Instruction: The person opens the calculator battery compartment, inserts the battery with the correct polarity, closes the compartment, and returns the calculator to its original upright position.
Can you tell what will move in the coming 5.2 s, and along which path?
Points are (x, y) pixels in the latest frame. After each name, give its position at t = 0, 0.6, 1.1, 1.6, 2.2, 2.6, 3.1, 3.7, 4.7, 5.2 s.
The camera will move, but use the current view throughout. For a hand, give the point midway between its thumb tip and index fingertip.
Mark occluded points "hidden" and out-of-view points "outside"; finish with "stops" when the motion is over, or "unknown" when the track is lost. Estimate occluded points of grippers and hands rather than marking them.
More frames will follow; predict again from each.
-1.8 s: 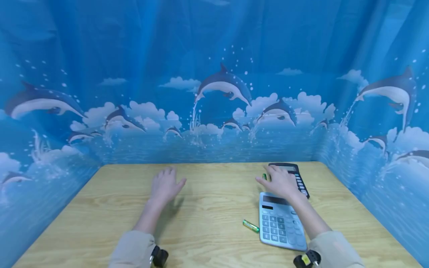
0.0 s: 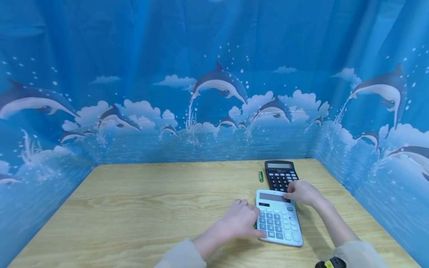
light blue calculator: (278, 217) (279, 217) (279, 217) (279, 217) (281, 211) (275, 199) (255, 190) (230, 183) (212, 185) (206, 186)
left hand: (261, 228) (264, 233) (264, 232) (262, 233) (261, 223) (255, 208) (238, 200) (213, 194) (197, 185) (187, 178)
right hand: (286, 197) (289, 200) (289, 201) (291, 201) (295, 196) (291, 185) (271, 176) (244, 180) (225, 182) (216, 189)

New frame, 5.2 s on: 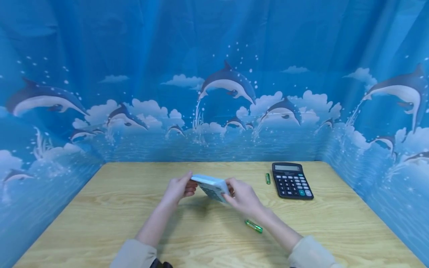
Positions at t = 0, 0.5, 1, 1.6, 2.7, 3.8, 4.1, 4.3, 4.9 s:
light blue calculator: (212, 187) (203, 191) (206, 194) (208, 195) (203, 202) (202, 205) (202, 205) (201, 205) (205, 206)
light blue battery cover: hidden hidden (208, 190) (209, 190) (201, 196) (198, 199) (198, 198) (198, 199) hidden
left hand: (193, 178) (189, 184) (191, 188) (190, 190) (184, 194) (184, 199) (186, 198) (192, 199) (197, 202)
right hand: (222, 191) (217, 196) (219, 201) (229, 202) (221, 210) (218, 216) (214, 217) stops

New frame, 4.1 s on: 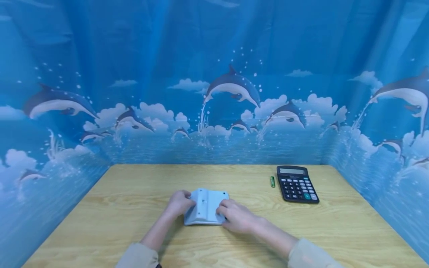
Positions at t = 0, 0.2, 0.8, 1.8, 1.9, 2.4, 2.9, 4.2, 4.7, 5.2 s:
left hand: (191, 199) (197, 201) (202, 203) (205, 202) (206, 202) (207, 201) (207, 199) (204, 200) (201, 202) (199, 199)

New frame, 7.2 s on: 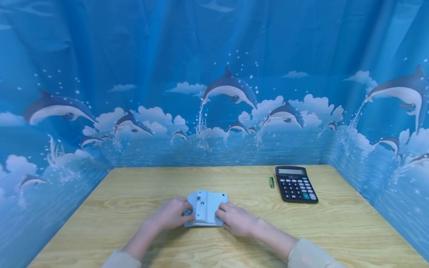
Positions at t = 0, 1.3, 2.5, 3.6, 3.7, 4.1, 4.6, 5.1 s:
green battery: hidden (260, 232) (250, 220) (206, 201) (204, 200) (199, 202) (198, 205) (197, 208)
right hand: (218, 221) (237, 222) (246, 217) (205, 199) (202, 200) (198, 203) (197, 205) (195, 208)

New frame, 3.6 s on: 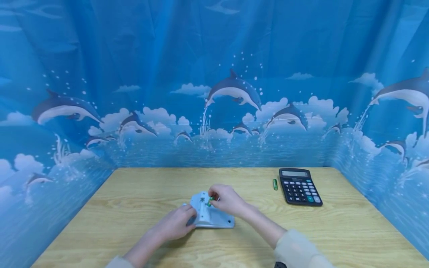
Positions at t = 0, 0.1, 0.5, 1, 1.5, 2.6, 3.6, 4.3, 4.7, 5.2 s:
green battery: (210, 202) (208, 201) (203, 203) (201, 206) (200, 209) (202, 207) stops
right hand: (209, 200) (206, 201) (201, 204) (200, 206) stops

